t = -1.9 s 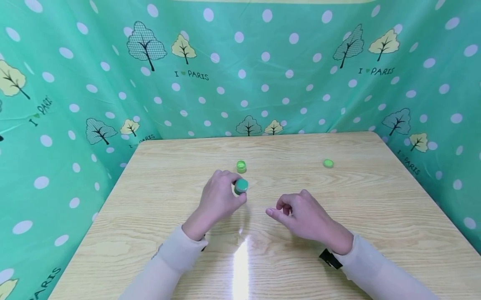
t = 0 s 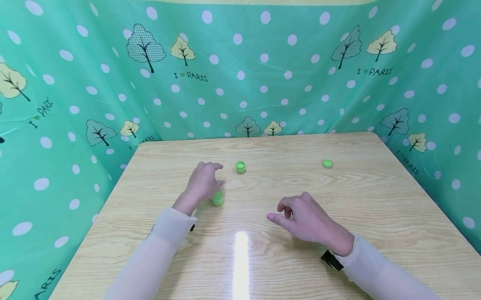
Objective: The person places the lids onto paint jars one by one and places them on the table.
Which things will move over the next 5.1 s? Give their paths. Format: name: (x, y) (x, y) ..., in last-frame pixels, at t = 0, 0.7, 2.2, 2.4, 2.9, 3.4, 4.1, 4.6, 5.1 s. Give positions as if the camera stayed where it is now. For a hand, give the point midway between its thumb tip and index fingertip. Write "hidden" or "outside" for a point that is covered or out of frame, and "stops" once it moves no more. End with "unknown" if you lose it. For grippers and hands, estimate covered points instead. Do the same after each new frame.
small lime green paint jar: (240, 167) (240, 167) (242, 167) (242, 166) (246, 167) (252, 176) (250, 190) (251, 196) (253, 199)
left hand: (219, 175) (236, 165) (238, 172) (237, 171) (241, 171) (250, 181) (249, 195) (249, 202) (250, 207)
right hand: (271, 218) (274, 206) (282, 204) (282, 205) (284, 201) (291, 193) (307, 177) (316, 169) (323, 162)

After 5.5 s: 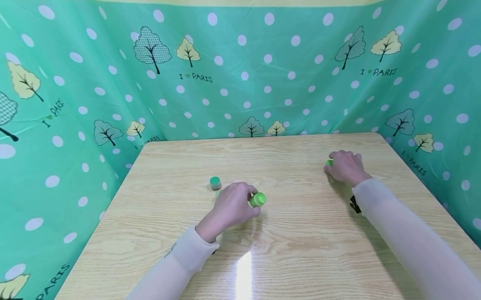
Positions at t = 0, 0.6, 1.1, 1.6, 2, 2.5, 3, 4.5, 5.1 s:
lime green jar lid: (330, 163) (329, 163) (325, 162) (318, 165) (310, 169) (298, 176) (293, 180) (273, 197) (270, 200)
right hand: (327, 162) (330, 165) (324, 162) (316, 166) (308, 170) (294, 178) (288, 183) (269, 200) (266, 204)

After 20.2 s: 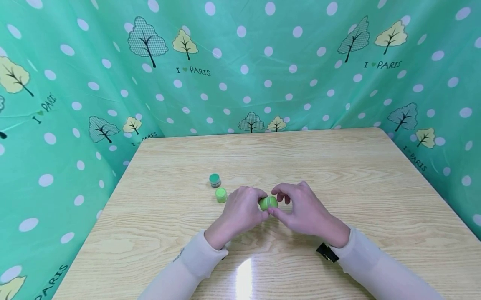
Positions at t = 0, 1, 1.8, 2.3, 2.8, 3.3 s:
small lime green paint jar: (265, 204) (264, 205) (265, 202) (262, 198) (258, 194) (254, 196)
lime green jar lid: (272, 202) (272, 202) (271, 199) (267, 197) (263, 193) (257, 196)
left hand: (265, 212) (267, 213) (266, 208) (261, 204) (257, 200) (252, 202)
right hand: (268, 206) (268, 210) (270, 200) (272, 198) (275, 196) (277, 196)

